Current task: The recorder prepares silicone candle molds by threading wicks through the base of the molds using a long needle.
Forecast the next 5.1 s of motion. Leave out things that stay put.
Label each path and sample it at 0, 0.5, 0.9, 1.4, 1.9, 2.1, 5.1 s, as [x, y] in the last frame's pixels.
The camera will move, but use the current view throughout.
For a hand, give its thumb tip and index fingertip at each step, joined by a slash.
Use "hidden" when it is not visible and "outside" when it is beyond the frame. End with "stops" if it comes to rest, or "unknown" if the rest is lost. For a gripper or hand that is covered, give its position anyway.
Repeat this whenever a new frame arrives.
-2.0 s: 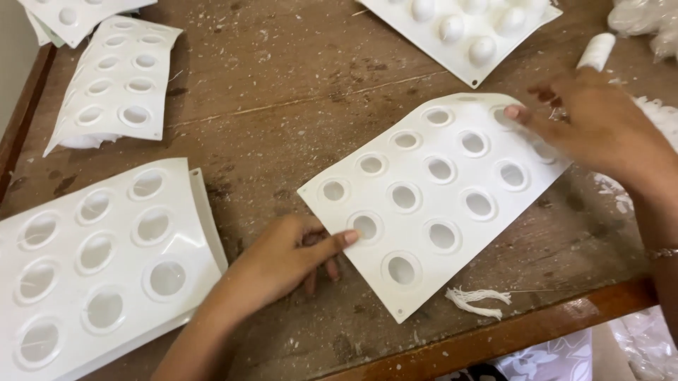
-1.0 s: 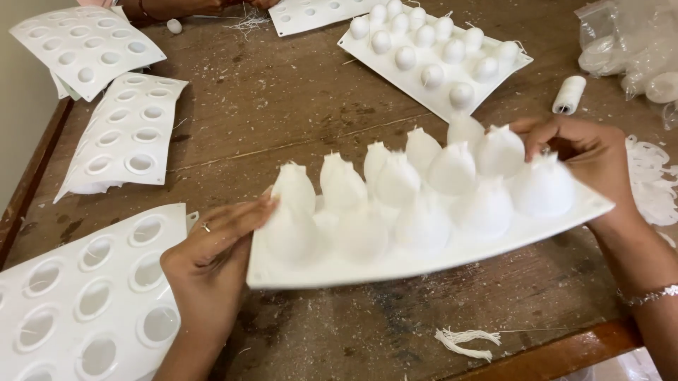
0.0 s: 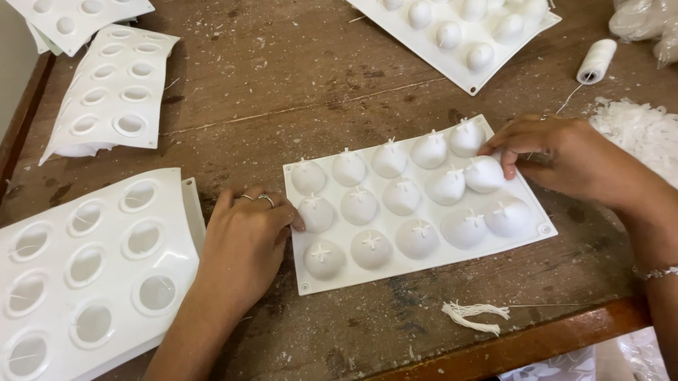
white silicone candle mold: [413, 203] [398, 212] [397, 211] [400, 215] [411, 216] [411, 215] [420, 201]
left hand: [281, 232]/[294, 229] [296, 215]/[300, 192] [311, 221]/[309, 200] [314, 214]/[307, 204] [314, 211]/[305, 211] [315, 203]/[301, 204] unknown
right hand: [517, 165]/[512, 172] [389, 202]/[379, 188] [368, 211]/[362, 197] [369, 201]/[368, 192] [418, 186]/[406, 174] [420, 186]/[413, 181] [518, 167]/[520, 156]

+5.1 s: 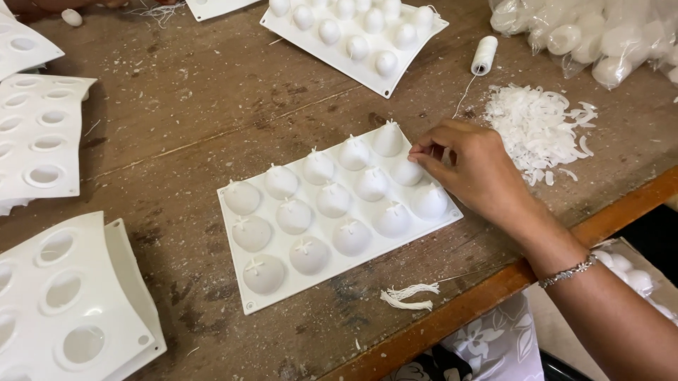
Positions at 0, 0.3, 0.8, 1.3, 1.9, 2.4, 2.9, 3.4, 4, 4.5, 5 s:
white silicone candle mold: [335, 210] [333, 213] [333, 213] [333, 225] [251, 194] outside outside outside outside outside outside
white silicone candle mold: [32, 138] [32, 138] [32, 138] [32, 138] [32, 138] [32, 138] [32, 138] [32, 138] [22, 136] [216, 155] [347, 216]
right hand: [418, 163]/[420, 153] [419, 148]/[420, 142] [446, 208]/[437, 175] [439, 216]/[429, 192] [304, 43]/[295, 53] [112, 149]/[134, 181] [59, 211]/[112, 238] [104, 174]/[106, 162] [50, 141]/[64, 134] [297, 151]/[293, 139] [455, 280]/[427, 252]

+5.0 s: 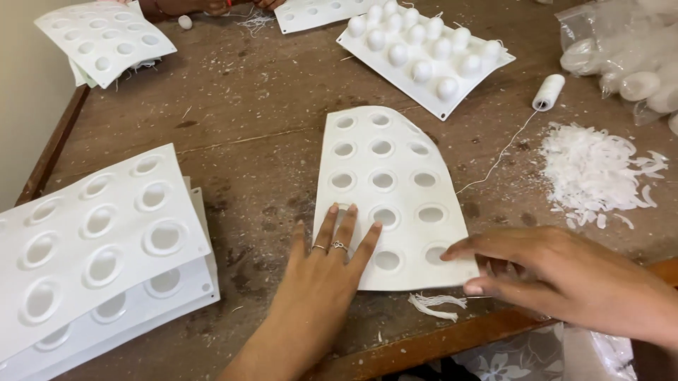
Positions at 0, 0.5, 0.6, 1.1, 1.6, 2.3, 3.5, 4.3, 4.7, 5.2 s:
white silicone candle mold: [387, 196] [373, 201] [371, 198] [371, 137] [381, 171] [368, 197] [378, 180] [372, 177] stops
left hand: [337, 282]/[377, 218] [277, 263]/[341, 215] [283, 268]/[339, 213] [287, 205]/[317, 161] [258, 227]/[321, 187] [224, 240]/[282, 203] [349, 206]/[348, 171] [377, 241]/[389, 201] [416, 276]/[428, 260] [432, 322]/[440, 281]
right hand: [480, 273]/[457, 246] [454, 142]/[457, 109] [449, 133]/[452, 109] [426, 79]/[428, 74] [458, 138]/[459, 116] [472, 186]/[496, 186] [424, 122]/[414, 104] [493, 277]/[479, 261] [472, 280]/[464, 266] [467, 288]/[466, 274]

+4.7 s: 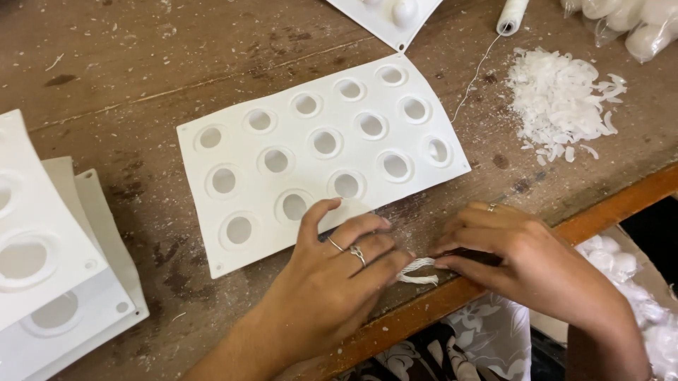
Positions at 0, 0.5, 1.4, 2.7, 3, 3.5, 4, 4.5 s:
left hand: [391, 274]/[404, 254] [412, 325]/[417, 271] [413, 321]/[415, 265] [419, 332]/[417, 257] [419, 333]/[416, 254] [420, 334]/[414, 255] stops
right hand: [450, 260]/[440, 245] [445, 269]/[442, 252] [448, 262]/[442, 242] [458, 255]/[448, 236] [449, 257]/[445, 239] [451, 251]/[450, 237] [454, 249]/[453, 233] [463, 245]/[455, 231]

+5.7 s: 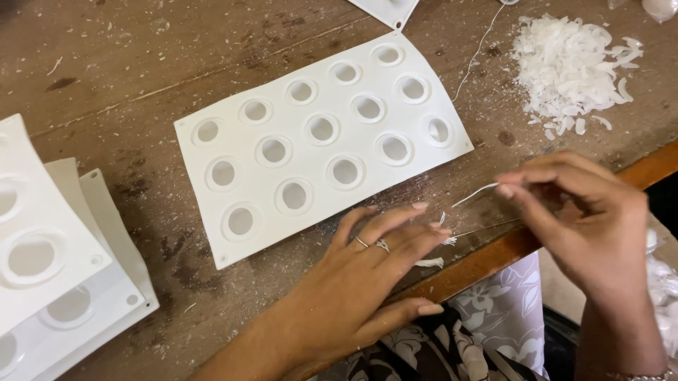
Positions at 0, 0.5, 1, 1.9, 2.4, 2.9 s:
single white wick strand: [477, 193] [426, 235] [426, 243] [408, 245] [400, 232] [408, 240]
long thin needle: [479, 230] [479, 233] [479, 236] [418, 238] [408, 234] [422, 237]
left hand: [438, 318]/[440, 232] [403, 260]/[414, 233] [400, 259]/[408, 237] [385, 242]/[395, 227] [383, 238]/[389, 228] [381, 238]/[388, 228]
right hand: [511, 192]/[509, 187] [461, 234]/[444, 215] [498, 237]/[496, 229] [418, 245]/[417, 233] [407, 252]/[402, 239] [418, 254]/[408, 250]

